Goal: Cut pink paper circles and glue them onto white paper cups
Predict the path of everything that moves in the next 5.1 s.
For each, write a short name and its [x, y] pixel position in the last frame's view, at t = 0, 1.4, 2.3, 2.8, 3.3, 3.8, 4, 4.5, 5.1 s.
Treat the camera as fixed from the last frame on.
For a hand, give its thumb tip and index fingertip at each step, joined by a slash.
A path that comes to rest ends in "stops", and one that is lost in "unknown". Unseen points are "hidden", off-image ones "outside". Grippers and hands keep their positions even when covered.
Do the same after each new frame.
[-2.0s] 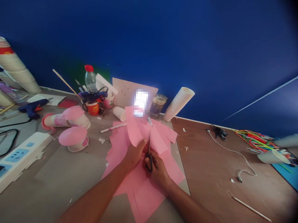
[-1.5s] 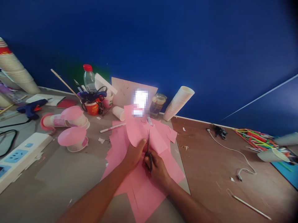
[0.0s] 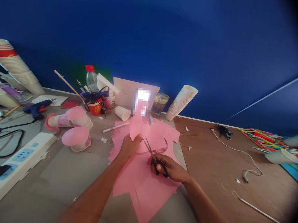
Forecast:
black-handled scissors: [153, 156] [153, 155] [152, 151] [154, 153] [154, 147] stops
left hand: [141, 135]/[141, 139] [143, 134]/[143, 134] [145, 136]/[146, 141] [145, 137]/[146, 141] [149, 139]/[149, 146] [152, 140]/[155, 147] [151, 140]/[155, 145] [151, 140]/[152, 144] [151, 140]/[153, 143]
right hand: [156, 165]/[150, 165] [160, 161]/[148, 160] [152, 156]/[148, 156] [151, 157]/[153, 154] [155, 150]/[151, 148] [158, 148]/[151, 149] [157, 149]/[152, 155] [155, 150]/[151, 149] [154, 150]/[151, 148]

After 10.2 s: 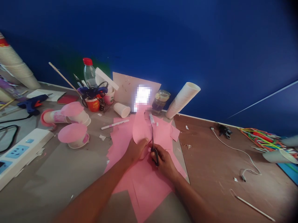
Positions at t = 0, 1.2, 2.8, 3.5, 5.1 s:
left hand: [148, 139]/[145, 144] [146, 136]/[146, 136] [147, 136]/[147, 140] [147, 136]/[146, 139] unknown

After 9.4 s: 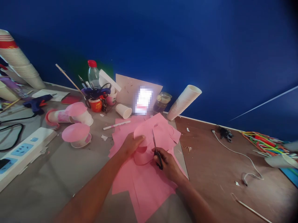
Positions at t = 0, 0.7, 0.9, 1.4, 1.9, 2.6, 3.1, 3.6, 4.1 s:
left hand: [146, 136]/[145, 140] [145, 135]/[142, 140] [144, 135]/[141, 140] [144, 135]/[143, 139] [149, 138]/[151, 133] [148, 136]/[149, 141] [149, 139]/[150, 144] stops

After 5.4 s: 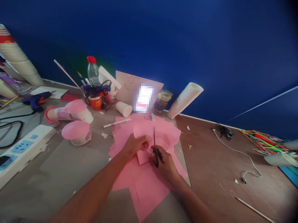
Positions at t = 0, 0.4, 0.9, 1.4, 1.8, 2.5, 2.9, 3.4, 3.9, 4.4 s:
left hand: [149, 137]/[149, 142] [148, 137]/[147, 141] [146, 133]/[145, 136] [150, 135]/[150, 135] [147, 134]/[145, 141] [150, 136]/[147, 144] stops

